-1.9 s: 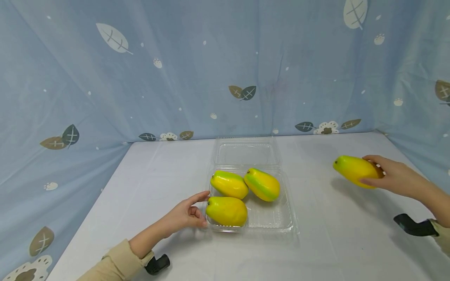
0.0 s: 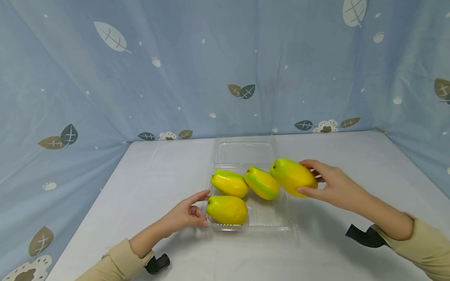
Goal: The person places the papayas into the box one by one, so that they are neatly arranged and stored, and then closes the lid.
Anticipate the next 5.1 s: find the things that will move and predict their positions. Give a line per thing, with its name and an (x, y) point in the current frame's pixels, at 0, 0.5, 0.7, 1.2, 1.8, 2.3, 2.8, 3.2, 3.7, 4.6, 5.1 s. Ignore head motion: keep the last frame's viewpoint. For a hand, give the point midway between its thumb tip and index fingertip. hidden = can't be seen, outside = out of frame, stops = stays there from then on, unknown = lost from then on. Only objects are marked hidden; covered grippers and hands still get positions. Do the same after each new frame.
yellow-green papaya: (294, 177) (277, 190) (271, 195) (266, 204) (265, 209) stops
right hand: (298, 178) (280, 190) (275, 195) (269, 206) (269, 211) (274, 201) (284, 165) (284, 150) (280, 155) (279, 155) (280, 151)

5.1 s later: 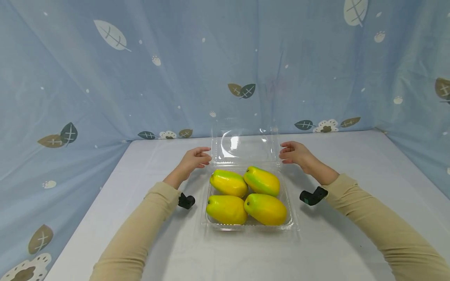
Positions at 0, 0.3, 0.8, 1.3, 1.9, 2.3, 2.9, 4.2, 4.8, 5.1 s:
clear plastic clamshell box lid: (245, 144) (245, 139) (247, 132) (247, 134) (248, 147) (248, 160) (248, 180) (248, 196) stops
left hand: (208, 153) (207, 149) (204, 143) (201, 142) (193, 148) (188, 171) (194, 202) (198, 222) (202, 233) (203, 233)
right hand: (280, 151) (281, 146) (284, 134) (293, 126) (304, 142) (307, 167) (302, 199) (297, 225) (294, 231) (293, 231)

